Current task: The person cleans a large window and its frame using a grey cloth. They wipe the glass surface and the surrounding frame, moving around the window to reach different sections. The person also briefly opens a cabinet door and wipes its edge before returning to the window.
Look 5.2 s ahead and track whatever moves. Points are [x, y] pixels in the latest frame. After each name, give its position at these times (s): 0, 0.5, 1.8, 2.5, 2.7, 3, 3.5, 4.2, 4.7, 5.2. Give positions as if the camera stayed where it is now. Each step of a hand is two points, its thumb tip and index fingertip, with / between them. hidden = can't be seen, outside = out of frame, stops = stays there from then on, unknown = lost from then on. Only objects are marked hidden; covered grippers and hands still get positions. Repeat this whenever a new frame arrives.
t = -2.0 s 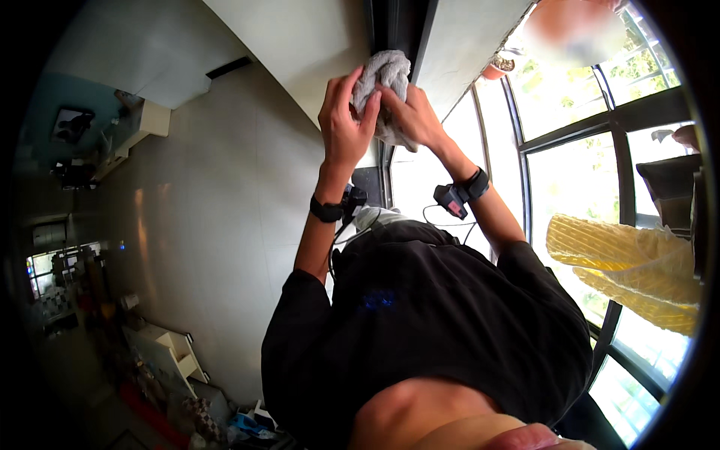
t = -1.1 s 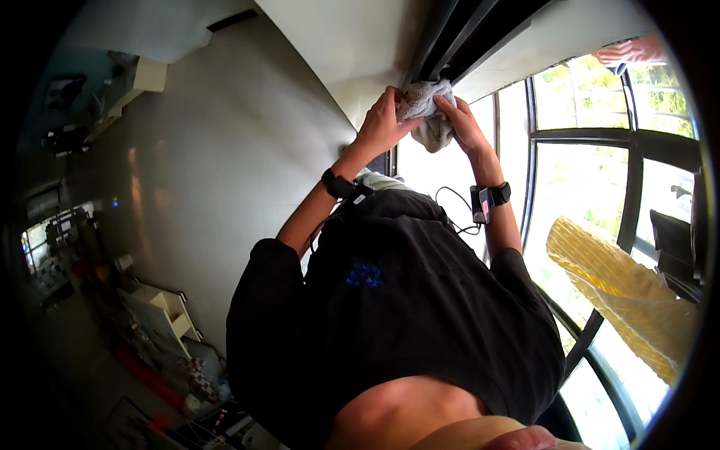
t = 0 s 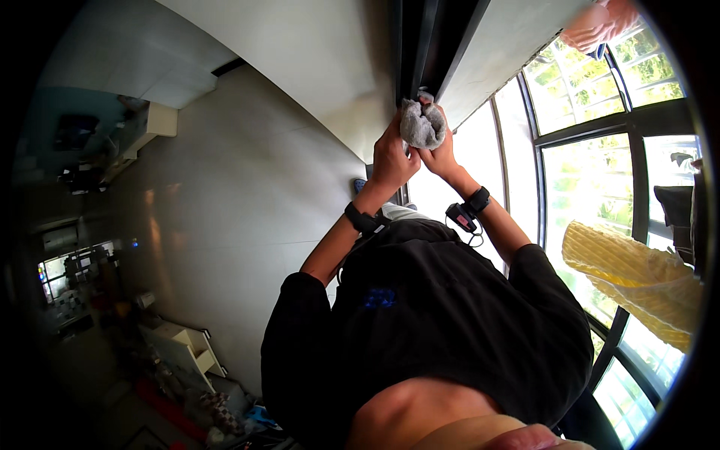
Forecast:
grey cloth: [423, 123] [408, 140] [395, 166] [392, 145] [394, 151] [397, 155] [406, 145] [400, 143] [402, 135] [383, 146]
left hand: [415, 141]/[406, 109] [397, 156]/[395, 148] [397, 168]/[390, 159] [390, 145]/[375, 125] [391, 151]/[385, 141] [391, 152]/[384, 148] [401, 149]/[393, 145] [380, 157]/[378, 148] [382, 147]/[385, 137] [375, 143]/[361, 110]
right hand: [414, 136]/[419, 104] [408, 151]/[414, 126] [395, 176]/[392, 166] [389, 150]/[391, 137] [387, 154]/[390, 146] [400, 147]/[394, 145] [416, 140]/[406, 134] [409, 134]/[394, 130] [409, 127]/[404, 126] [401, 132]/[398, 129]

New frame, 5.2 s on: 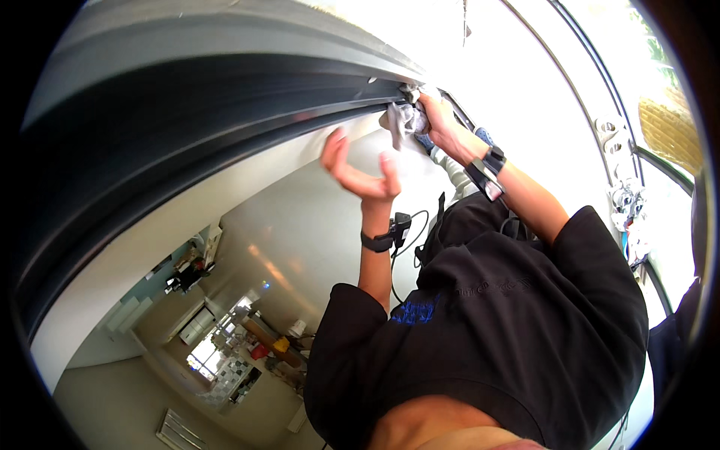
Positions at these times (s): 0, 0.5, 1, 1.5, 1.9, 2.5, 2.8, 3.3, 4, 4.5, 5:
grey cloth: [406, 118] [417, 112] [422, 80] [364, 60] [360, 40] [279, 59] hidden hidden [155, 117] [28, 196] [311, 92]
left hand: [385, 152]/[343, 138] [320, 99]/[198, 181] [320, 99]/[193, 179] [318, 101]/[212, 152] [323, 85]/[236, 107] [327, 57]/[241, 79] [252, 118]/[175, 139] [166, 347]/[66, 330] [246, 152]/[164, 157] [96, 176]/[49, 209] [333, 115]/[311, 103]
right hand: [412, 93]/[408, 91] [420, 90]/[411, 91] [420, 77]/[420, 79] [360, 71]/[360, 44] [342, 52]/[340, 22] [291, 63]/[225, 33] unknown

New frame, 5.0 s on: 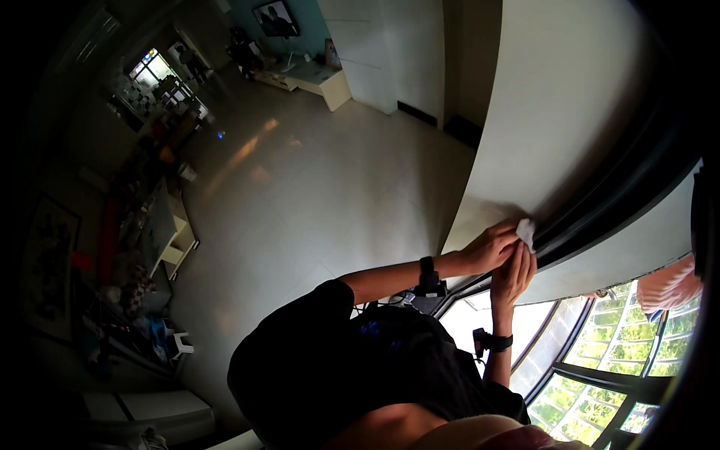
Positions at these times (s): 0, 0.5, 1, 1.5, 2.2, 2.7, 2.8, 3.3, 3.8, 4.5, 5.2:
grey cloth: [525, 234] [577, 179] [578, 207] [523, 223] [536, 205] [500, 242] [503, 243] [550, 225] [552, 242] [559, 246] [501, 283]
left hand: [514, 247]/[525, 237] [560, 198]/[569, 183] [582, 172]/[569, 155] [535, 227]/[531, 208] [550, 183]/[548, 163] [506, 243]/[504, 227] [510, 242]/[508, 227] [552, 248]/[570, 217] [566, 231]/[558, 214] [575, 231]/[570, 203] [527, 251]/[516, 247]
right hand: [505, 256]/[521, 242] [543, 210]/[568, 192] [563, 214]/[587, 197] [501, 260]/[527, 240] [504, 236]/[536, 214] [484, 272]/[497, 253] [488, 277]/[504, 256] [501, 268]/[540, 238] [530, 276]/[568, 255] [544, 281]/[572, 255] [525, 262]/[519, 248]

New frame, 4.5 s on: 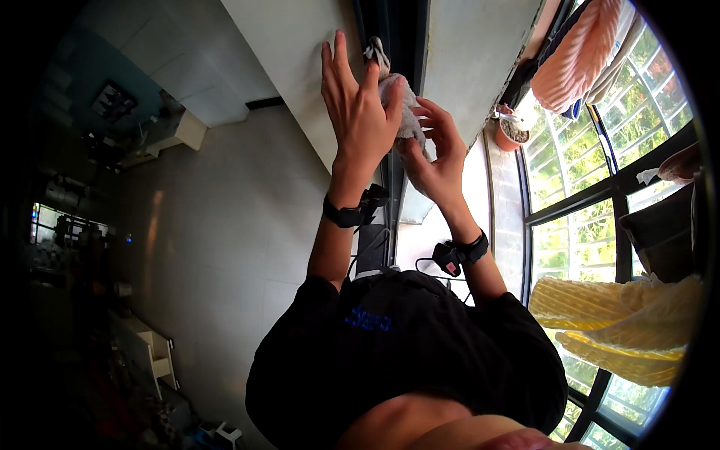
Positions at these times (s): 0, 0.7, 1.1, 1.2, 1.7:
grey cloth: [397, 103] [394, 179] [388, 183] [391, 184] hidden
left hand: [399, 81]/[378, 65] [391, 135]/[384, 141] [395, 154]/[384, 142] [395, 162]/[385, 147] [394, 156]/[389, 149]
right hand: [411, 142]/[417, 102] [400, 146]/[388, 140] [391, 172]/[385, 149] [391, 177]/[385, 156] [394, 161]/[381, 158]

